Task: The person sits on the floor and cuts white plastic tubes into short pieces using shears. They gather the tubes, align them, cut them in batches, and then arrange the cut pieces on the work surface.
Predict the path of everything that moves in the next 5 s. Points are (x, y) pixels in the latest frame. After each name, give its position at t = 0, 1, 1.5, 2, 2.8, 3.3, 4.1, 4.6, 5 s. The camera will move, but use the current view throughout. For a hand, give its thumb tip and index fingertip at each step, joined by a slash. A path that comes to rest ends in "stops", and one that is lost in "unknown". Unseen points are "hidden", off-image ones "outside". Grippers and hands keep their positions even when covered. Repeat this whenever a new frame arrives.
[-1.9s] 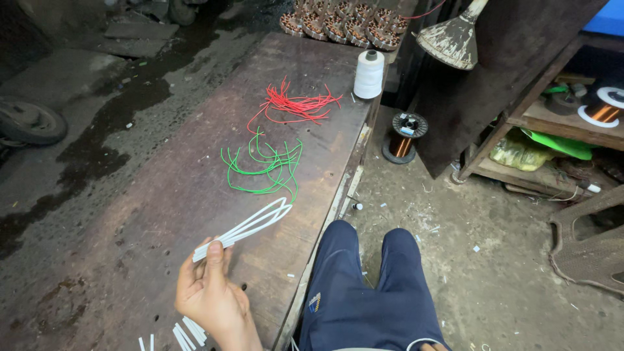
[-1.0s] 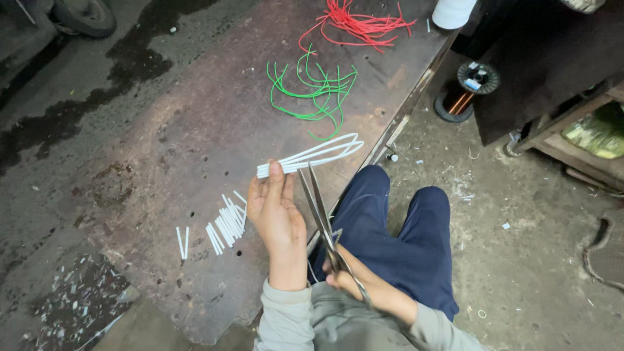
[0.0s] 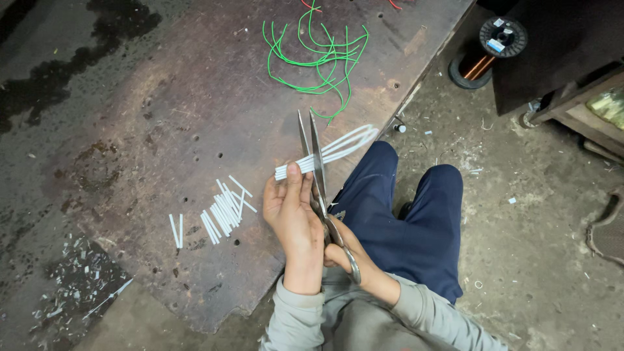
large metal shears: (322, 207) (288, 205) (279, 200) (274, 195) (275, 192) (272, 197) (269, 197) (317, 179) (314, 121)
bundle of white plastic tubes: (317, 159) (277, 148) (253, 155) (260, 146) (261, 147) (237, 158) (233, 162) (179, 222) (206, 245)
left hand: (290, 169)/(290, 167) (242, 169)/(243, 169) (231, 166)/(231, 164) (223, 168)/(225, 168) (226, 166)/(229, 165) (222, 164)/(224, 162) (219, 168)/(222, 166) (181, 219)/(176, 213) (212, 241)/(203, 234)
right hand: (325, 248)/(312, 224) (301, 254)/(292, 243) (295, 249)/(292, 242) (289, 244)/(273, 224) (286, 240)/(275, 224) (286, 247)/(275, 235) (283, 247)/(275, 239) (324, 207)/(338, 197) (315, 154)/(353, 139)

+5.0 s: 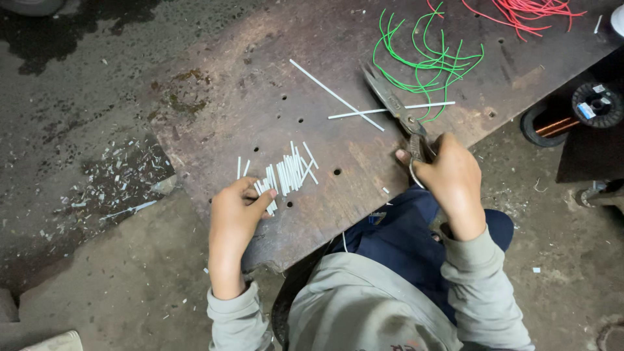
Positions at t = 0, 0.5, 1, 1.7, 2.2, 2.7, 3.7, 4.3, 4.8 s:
left hand: (273, 192)/(265, 182) (271, 195)/(258, 176) (262, 196)/(247, 178) (240, 179)/(225, 172) (222, 161)/(210, 156) (250, 208)/(234, 199) (258, 190)/(248, 182) (248, 187)/(240, 182) (254, 195)/(243, 183)
right hand: (397, 155)/(439, 155) (406, 165)/(431, 147) (389, 170)/(405, 154) (334, 199)/(352, 207) stops

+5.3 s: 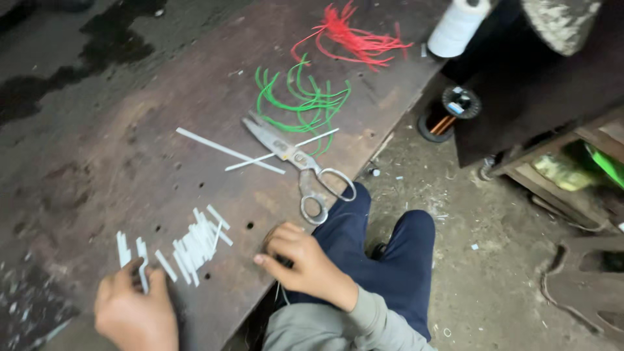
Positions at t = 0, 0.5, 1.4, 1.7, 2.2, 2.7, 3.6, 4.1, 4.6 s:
left hand: (151, 269)/(141, 264) (146, 272)/(134, 270) (173, 277)/(166, 271) (173, 274)/(168, 271) (173, 277)/(165, 268) (175, 275)/(166, 267) (156, 270)/(149, 264) (189, 270)/(180, 264) (188, 272)/(182, 265)

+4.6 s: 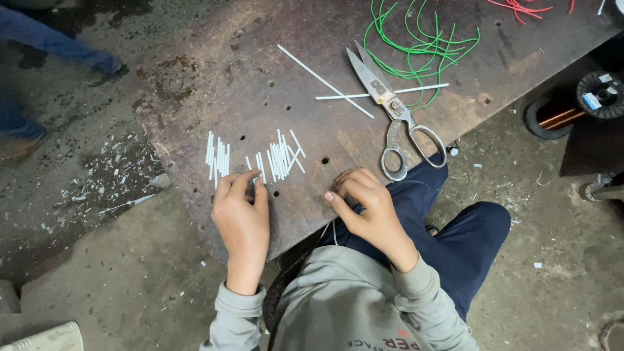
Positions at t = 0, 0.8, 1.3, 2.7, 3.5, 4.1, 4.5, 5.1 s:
short white tube pieces: (280, 159) (280, 159) (280, 159) (268, 160) (257, 164) (226, 159) stops
left hand: (260, 182)/(256, 173) (254, 181)/(250, 170) (250, 180)/(246, 172) (265, 172)/(262, 164) (262, 172)/(258, 164) (254, 169)/(252, 164) (272, 168)/(267, 158) (276, 170)/(270, 160)

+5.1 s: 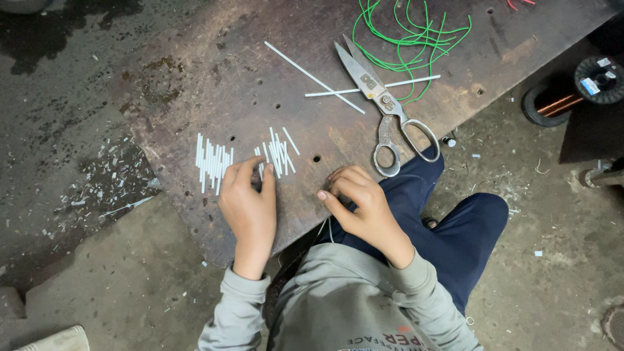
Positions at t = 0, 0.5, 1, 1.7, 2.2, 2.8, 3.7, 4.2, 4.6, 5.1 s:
left hand: (266, 169)/(260, 160) (263, 170)/(258, 160) (259, 172)/(253, 166) (250, 176)/(247, 170) (238, 174)/(234, 169) (273, 163)/(265, 156) (270, 165)/(265, 159) (264, 169)/(255, 163) (247, 171)/(240, 166) (274, 160)/(266, 153)

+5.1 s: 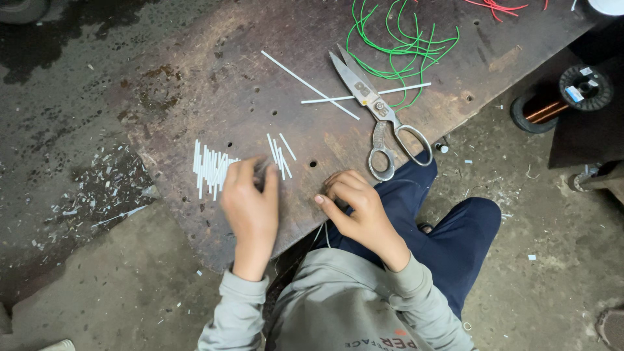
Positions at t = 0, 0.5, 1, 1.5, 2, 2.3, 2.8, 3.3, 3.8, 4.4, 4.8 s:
left hand: (269, 168)/(261, 161) (274, 165)/(269, 155) (272, 164)/(268, 160) (266, 174)/(261, 170) (263, 175)/(257, 161) (246, 178)/(244, 171) (251, 184)/(245, 174) (251, 187)/(244, 176) (250, 182)/(242, 174) stops
right hand: (317, 201)/(331, 202) (317, 202)/(330, 202) (317, 202)/(332, 202) (317, 199)/(331, 200) (320, 199)/(333, 199) (308, 197)/(321, 200) (305, 174)/(331, 190) (307, 175)/(334, 195) (310, 173)/(337, 193) stops

